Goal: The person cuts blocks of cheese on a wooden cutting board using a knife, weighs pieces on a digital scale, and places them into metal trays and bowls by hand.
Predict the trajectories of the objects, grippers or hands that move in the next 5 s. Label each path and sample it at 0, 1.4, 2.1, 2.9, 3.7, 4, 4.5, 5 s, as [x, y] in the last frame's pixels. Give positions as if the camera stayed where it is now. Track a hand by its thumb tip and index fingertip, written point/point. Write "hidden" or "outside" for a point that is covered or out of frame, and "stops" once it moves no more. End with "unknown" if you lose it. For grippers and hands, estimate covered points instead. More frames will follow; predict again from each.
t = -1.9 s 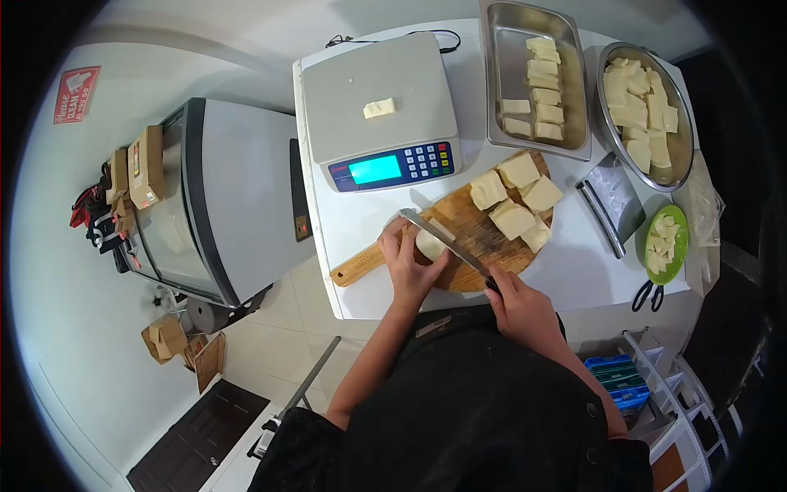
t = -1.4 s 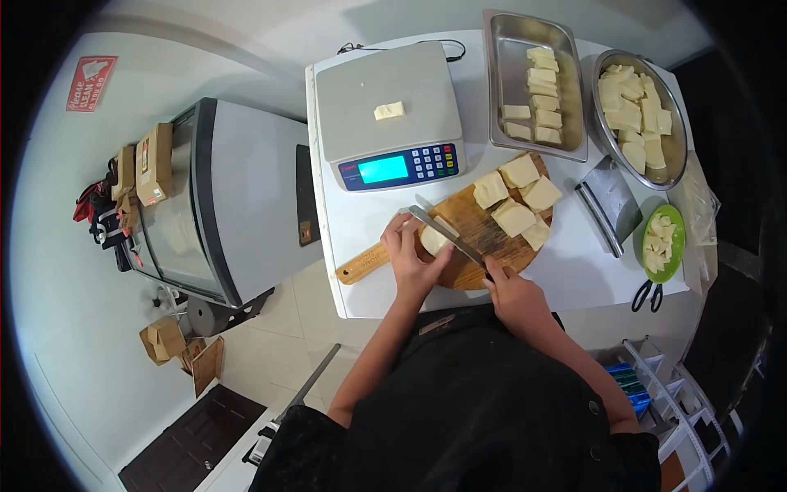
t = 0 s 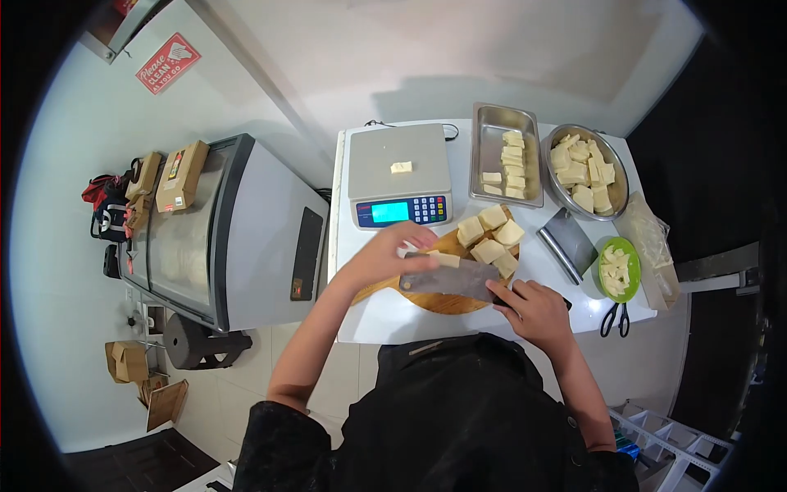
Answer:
cleaver with black handle: [457, 280] [433, 287] [438, 284] [438, 293] [460, 246] [452, 216] [447, 203] [440, 196]
thin cheese slice: [444, 258] [402, 161] [402, 163] hidden hidden hidden hidden hidden
left hand: [434, 265]/[432, 243] [410, 166]/[405, 157] [408, 162]/[400, 158] [370, 173]/[357, 161] [331, 224]/[323, 207] [394, 180]/[389, 151] [416, 194]/[401, 158] [401, 178]/[391, 147]
right hand: [498, 308]/[492, 281] [475, 309]/[463, 290] [473, 311]/[466, 290] [472, 326]/[466, 302] [480, 281]/[481, 264] [462, 244]/[465, 235] [458, 229]/[460, 222] [452, 227]/[454, 217]

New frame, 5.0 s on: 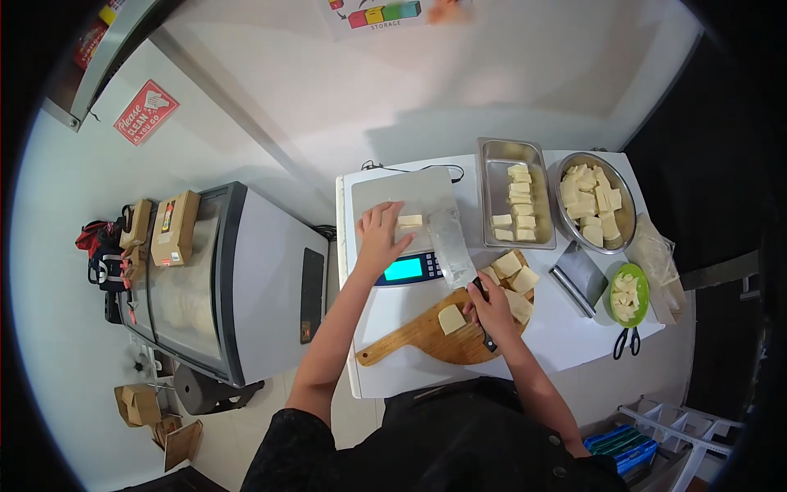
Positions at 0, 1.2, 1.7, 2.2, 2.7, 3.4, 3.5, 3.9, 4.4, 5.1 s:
cleaver with black handle: [454, 252] [568, 250] [595, 232] [593, 228] [592, 223] [590, 224] [590, 225] [526, 320] [502, 349] [481, 351]
small cheese piece: [409, 221] [506, 195] [505, 203] [506, 203] [507, 204] [505, 214] stops
left hand: [412, 236]/[399, 203] [504, 206]/[502, 193] [504, 209]/[503, 200] [501, 219]/[504, 216] [501, 202]/[506, 200] [497, 208]/[504, 206] [496, 207]/[505, 200] [461, 310]/[456, 292] [447, 318]/[445, 304] [450, 324]/[446, 304]
right hand: [469, 285]/[469, 272] [580, 284]/[578, 270] [609, 267]/[604, 255] unknown

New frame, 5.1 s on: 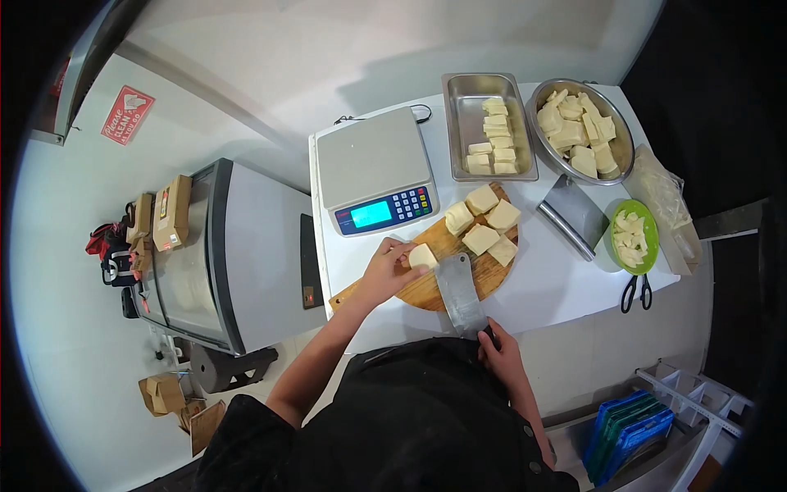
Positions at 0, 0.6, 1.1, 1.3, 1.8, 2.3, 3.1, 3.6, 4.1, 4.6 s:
cleaver with black handle: [461, 299] [423, 264] [431, 259] [432, 253] [429, 220] [403, 197] [544, 319] [544, 301] [559, 295] [581, 292]
cheese block: [422, 258] [385, 222] [362, 166] [362, 166] [362, 166] [364, 164] [517, 271] [516, 261] [515, 259] [507, 254]
left hand: [421, 269]/[416, 247] [400, 237]/[387, 209] [324, 202]/[308, 191] [320, 275]/[312, 264] [330, 225]/[318, 208] [375, 180]/[366, 154] [508, 287]/[527, 261] [506, 274]/[521, 247] [504, 276]/[527, 249] [541, 247]/[554, 208]
right hand: [479, 335]/[483, 320] [446, 298]/[446, 280] [456, 293]/[454, 275] [455, 290]/[454, 273] [445, 255]/[451, 237] [416, 227]/[422, 210] [547, 362]/[552, 340] [557, 342]/[560, 322] [576, 329]/[572, 311] [602, 326]/[597, 305]

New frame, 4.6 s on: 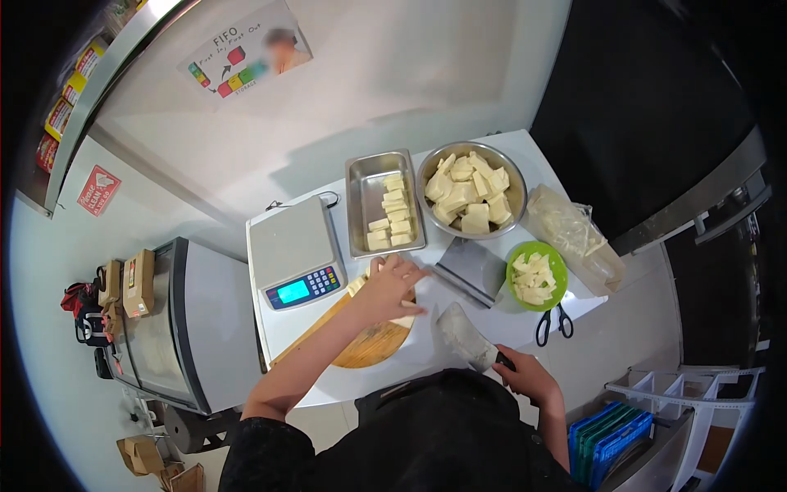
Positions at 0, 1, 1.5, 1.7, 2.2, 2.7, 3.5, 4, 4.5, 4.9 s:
cleaver with black handle: [470, 339] [485, 303] [486, 305] [487, 307] [489, 314] [455, 326] [350, 337] [331, 335] stops
cheese block: [475, 219] [479, 214] [488, 216] [490, 213] [499, 213] [342, 303] [328, 335] [332, 331] stops
left hand: [421, 308]/[429, 273] [486, 235]/[471, 205] [495, 231]/[480, 205] [499, 224]/[485, 201] [493, 206]/[478, 188] [343, 310]/[335, 292] [338, 344]/[312, 318] [342, 344]/[325, 320] stops
right hand: [495, 366]/[491, 348] [520, 327]/[513, 312] [518, 328]/[510, 311] [518, 329]/[510, 312] [522, 340]/[515, 321] [489, 357]/[491, 349] [374, 372]/[382, 363] [349, 370]/[357, 363] [346, 366]/[356, 362] [345, 364]/[356, 361]

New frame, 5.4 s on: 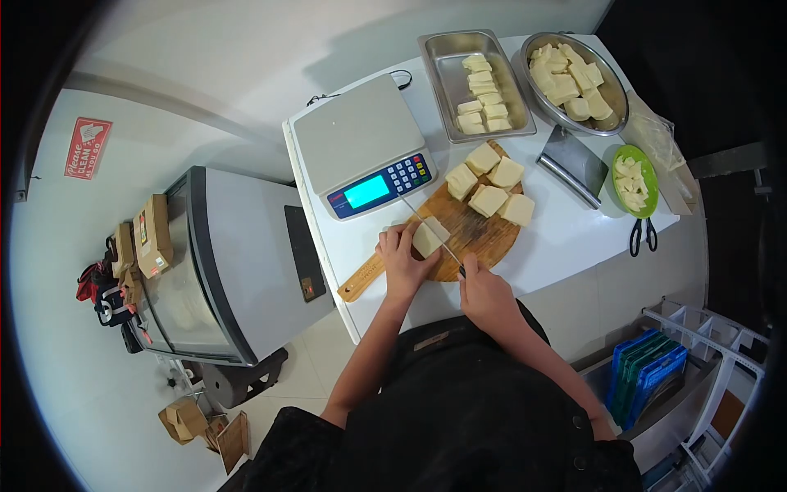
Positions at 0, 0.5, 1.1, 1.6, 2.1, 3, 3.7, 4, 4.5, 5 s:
cleaver with black handle: [437, 239] [439, 238] [447, 235] [420, 246] [402, 222] [413, 253] [427, 283] [447, 276] [519, 235] [524, 238]
rectangular cheese slice: hidden [439, 228] [445, 218] [407, 222] [403, 201] [344, 147] [344, 147] [346, 147] [418, 187] [468, 248]
left hand: [436, 251]/[418, 224] [435, 247]/[418, 222] [381, 219]/[373, 209] [418, 236]/[413, 218] [404, 209]/[396, 202] [304, 175]/[293, 165] [316, 235]/[310, 229] [351, 154]/[335, 142] [422, 196]/[408, 184] [440, 249]/[426, 223]
right hand: [461, 278]/[470, 271] [459, 271]/[466, 263] [484, 268]/[492, 255] [479, 257]/[473, 245] [458, 229]/[453, 219] [462, 266]/[464, 255] [474, 298]/[476, 285] [492, 300]/[494, 286] [540, 280]/[549, 270] [545, 279]/[554, 269]

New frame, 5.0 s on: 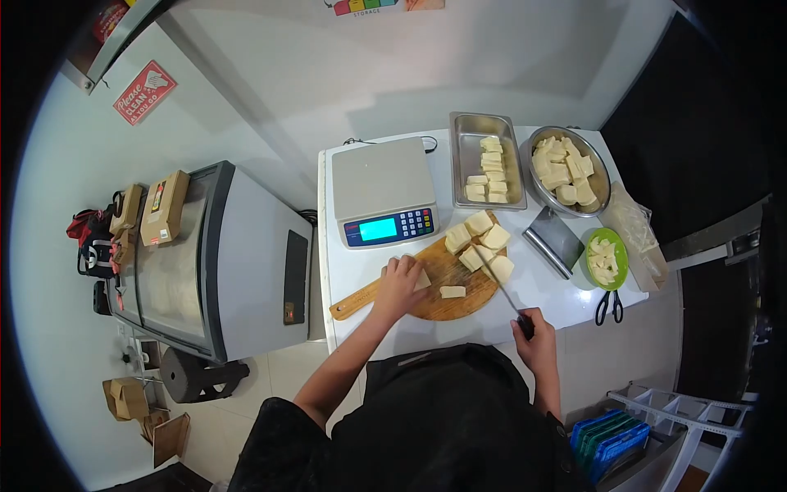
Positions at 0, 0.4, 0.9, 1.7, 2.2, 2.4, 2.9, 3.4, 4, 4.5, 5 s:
cleaver with black handle: [500, 287] [499, 292] [472, 286] [263, 407] [500, 267] [540, 276] [572, 239] [590, 215] [557, 222] [569, 254] [575, 273]
cheese block: [419, 279] [399, 253] [373, 187] [373, 187] [373, 187] [373, 187] [373, 187] [373, 187] [375, 187] [370, 179] [460, 235]
rectangular cheese slice: [453, 292] [453, 292] [453, 292] [453, 292] [453, 292] [456, 288] [471, 157] [479, 167] stops
left hand: [429, 289]/[422, 265] [411, 251]/[396, 237] [361, 197]/[338, 185] [329, 259]/[321, 251] [456, 300]/[451, 280] [457, 296]/[454, 278] [463, 148]/[466, 155] [483, 169]/[476, 165] [373, 172]/[357, 160] [372, 169]/[366, 168] [464, 235]/[456, 216]
right hand: [514, 323]/[522, 316] [507, 322]/[516, 313] [496, 319]/[503, 309] [292, 443]/[300, 427] [536, 316]/[544, 298] [566, 332]/[577, 324] [596, 296]/[604, 288] [611, 264]/[617, 255] [586, 271]/[592, 265] [585, 311]/[594, 308] [585, 334]/[594, 331]

